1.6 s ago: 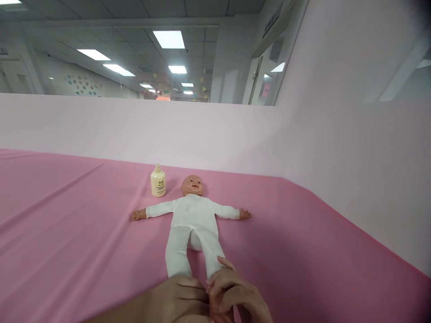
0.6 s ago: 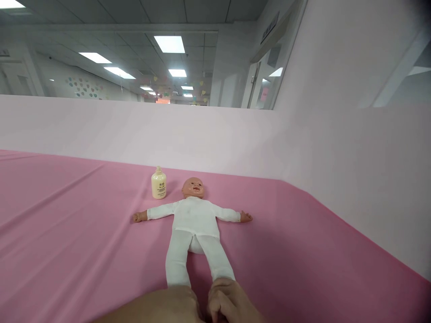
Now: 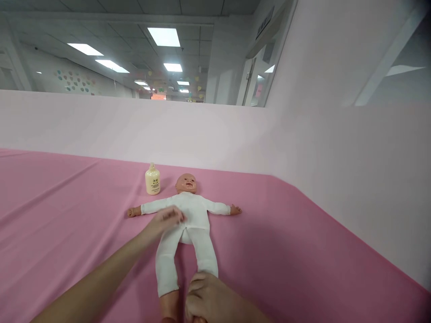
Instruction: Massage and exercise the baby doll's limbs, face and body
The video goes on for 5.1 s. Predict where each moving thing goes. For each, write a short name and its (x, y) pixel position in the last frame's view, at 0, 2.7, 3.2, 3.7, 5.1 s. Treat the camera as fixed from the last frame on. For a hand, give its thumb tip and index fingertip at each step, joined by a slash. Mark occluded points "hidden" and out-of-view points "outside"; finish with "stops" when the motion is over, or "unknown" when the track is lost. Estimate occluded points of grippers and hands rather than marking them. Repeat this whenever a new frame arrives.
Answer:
baby doll in white outfit: (188, 221) (196, 217) (193, 226) (191, 225) (188, 227)
right hand: outside/(196, 322) (210, 236)/(217, 214) (212, 252)/(205, 220) (215, 253)/(204, 221) (216, 168)/(217, 160)

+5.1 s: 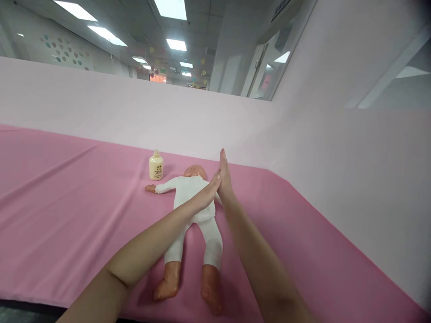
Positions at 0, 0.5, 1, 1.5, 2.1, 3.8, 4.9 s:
baby doll in white outfit: (194, 210) (196, 214) (198, 214) (198, 217) (199, 217) (198, 225) (199, 229)
left hand: (223, 177)/(228, 172) (197, 198)/(198, 189) (195, 204)/(198, 191) (192, 213)/(198, 199) (191, 215)/(195, 207) (190, 215)/(193, 212) (194, 220)/(195, 217)
right hand: (223, 159)/(222, 151) (196, 198)/(197, 185) (198, 202)/(196, 189) (198, 210)/(195, 199) (205, 211)/(199, 208) (203, 218)/(197, 214) (204, 220)/(197, 210)

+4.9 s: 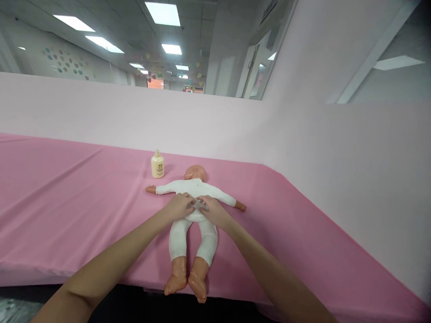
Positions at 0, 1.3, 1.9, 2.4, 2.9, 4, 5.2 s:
right hand: (201, 206)/(195, 199) (199, 190)/(198, 190) (197, 210)/(198, 198) (201, 198)/(199, 197) (198, 188)/(200, 188) (202, 194)/(212, 190) unknown

